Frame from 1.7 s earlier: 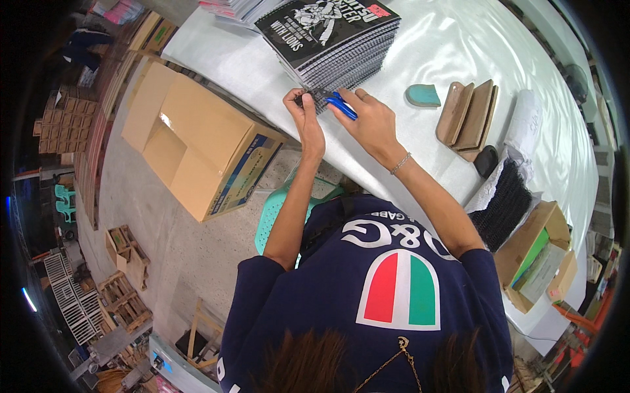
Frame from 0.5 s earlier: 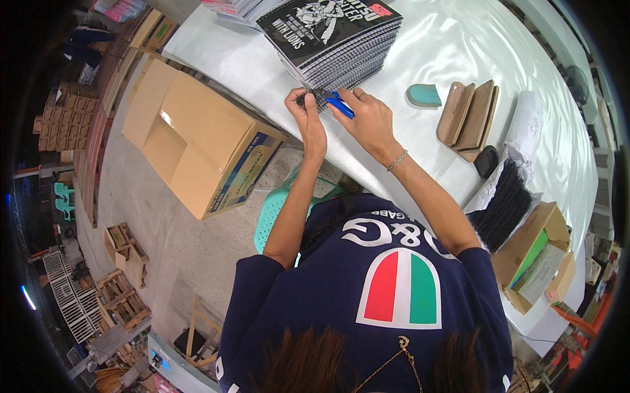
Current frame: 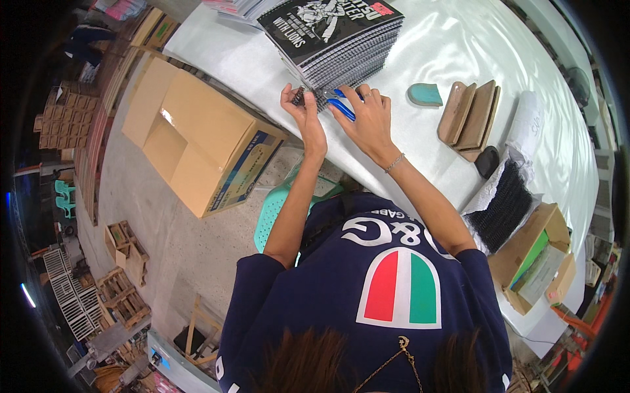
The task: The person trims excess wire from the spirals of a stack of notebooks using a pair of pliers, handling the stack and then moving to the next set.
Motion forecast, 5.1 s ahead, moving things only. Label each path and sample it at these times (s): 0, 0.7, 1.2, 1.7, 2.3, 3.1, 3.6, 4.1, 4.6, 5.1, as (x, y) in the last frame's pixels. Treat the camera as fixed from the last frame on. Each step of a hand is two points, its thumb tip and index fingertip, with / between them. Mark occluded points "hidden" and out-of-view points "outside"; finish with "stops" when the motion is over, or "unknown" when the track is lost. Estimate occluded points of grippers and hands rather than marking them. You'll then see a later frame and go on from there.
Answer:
left hand: (303, 93)/(293, 85) (311, 94)/(304, 89) (302, 94)/(300, 91) (315, 96)/(299, 86) (314, 97)/(307, 91) (313, 97)/(306, 91) (300, 95)/(298, 91) (316, 99)/(308, 93) (311, 98)/(305, 93) (318, 101)/(309, 93)

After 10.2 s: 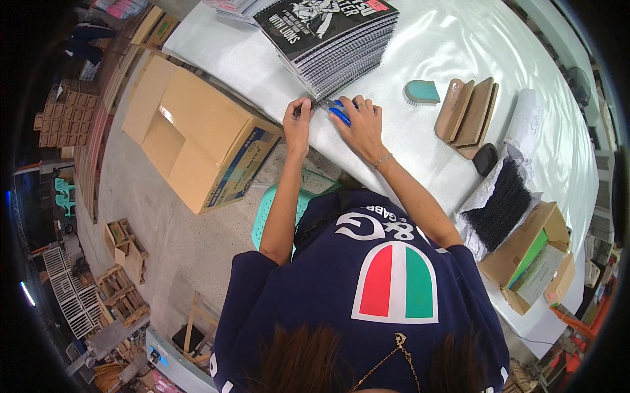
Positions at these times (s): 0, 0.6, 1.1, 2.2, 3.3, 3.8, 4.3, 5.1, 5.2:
left hand: (307, 100)/(308, 100) (316, 105)/(308, 97) (306, 101)/(303, 98) (317, 107)/(306, 98) (314, 106)/(305, 100) (316, 109)/(305, 101) stops

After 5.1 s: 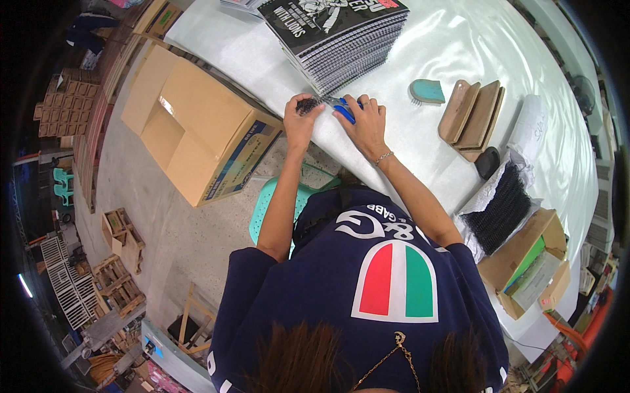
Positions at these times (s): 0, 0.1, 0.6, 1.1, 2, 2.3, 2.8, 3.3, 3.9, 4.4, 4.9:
blue-handled pliers: (341, 108) (341, 108) (341, 108) (345, 110) (339, 107) (339, 107) (395, 98) (421, 112) (540, 298) (539, 309) (482, 169)
bunch of black spiral wire offcuts: (306, 105) (306, 105) (309, 105) (305, 106) (305, 106) (308, 105) (308, 115) (380, 120) (537, 259) hidden hidden
left hand: (323, 106)/(311, 98) (323, 106)/(311, 97) (324, 106)/(312, 96) (318, 105)/(310, 98) (319, 105)/(310, 97) (320, 106)/(311, 96) (324, 115)/(316, 107) (395, 130)/(391, 115) (530, 272)/(540, 264) (518, 278)/(538, 271) (458, 59)/(458, 36)
right hand: (336, 115)/(345, 99) (336, 115)/(346, 100) (337, 113)/(345, 100) (341, 118)/(351, 101) (336, 114)/(347, 101) (336, 111)/(351, 107) (400, 106)/(403, 93) (426, 124)/(428, 107) (538, 287)/(542, 287) (538, 304)/(543, 297) (470, 180)/(473, 151)

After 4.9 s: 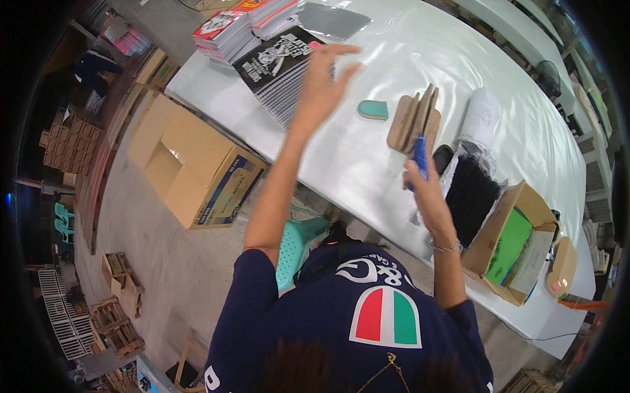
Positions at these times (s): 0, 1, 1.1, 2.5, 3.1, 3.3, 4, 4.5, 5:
blue-handled pliers: (419, 155) (281, 122) (282, 122) (282, 135) (283, 122) (281, 132) (281, 125) (285, 129) (282, 134)
left hand: (358, 68)/(357, 52) (298, 61)/(307, 50) (298, 61)/(307, 50) (296, 61)/(306, 49) (296, 59)/(300, 50) stops
right hand: (405, 163)/(412, 144) (277, 137)/(287, 107) (276, 136)/(287, 107) (269, 131)/(274, 135) (270, 133)/(287, 118) (267, 138)/(280, 128) (272, 136)/(284, 118) (276, 139)/(293, 122) (271, 132)/(271, 143)

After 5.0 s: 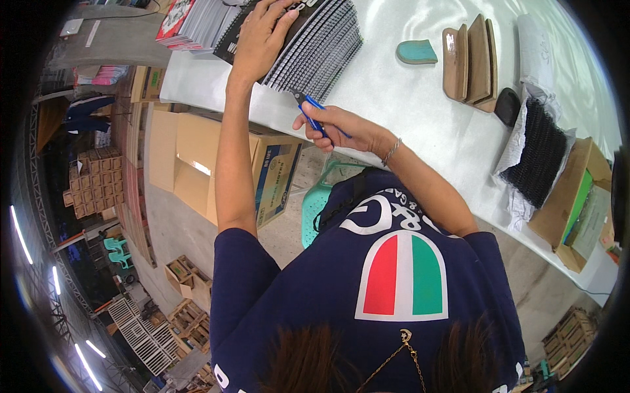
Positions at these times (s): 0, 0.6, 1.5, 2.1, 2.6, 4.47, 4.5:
blue-handled pliers: (312, 112) (311, 102) (417, 114) (428, 167) (431, 163) (440, 177) (438, 176)
teal plastic stool: (319, 208) (319, 208) (319, 208) (319, 208) (331, 221) (343, 222) (339, 221)
left hand: (291, 13)/(293, 1) (292, 12)/outside (240, 26)/(233, 9) (332, 162)/(313, 156) (358, 194)/(343, 182) (346, 182)/(339, 180) (346, 183)/(339, 180)
right hand: (298, 116)/(301, 125) (299, 119)/(313, 95) (399, 117)/(402, 120) (429, 173)/(431, 157) (428, 169)/(434, 155) (437, 181)/(442, 163) (437, 181)/(442, 163)

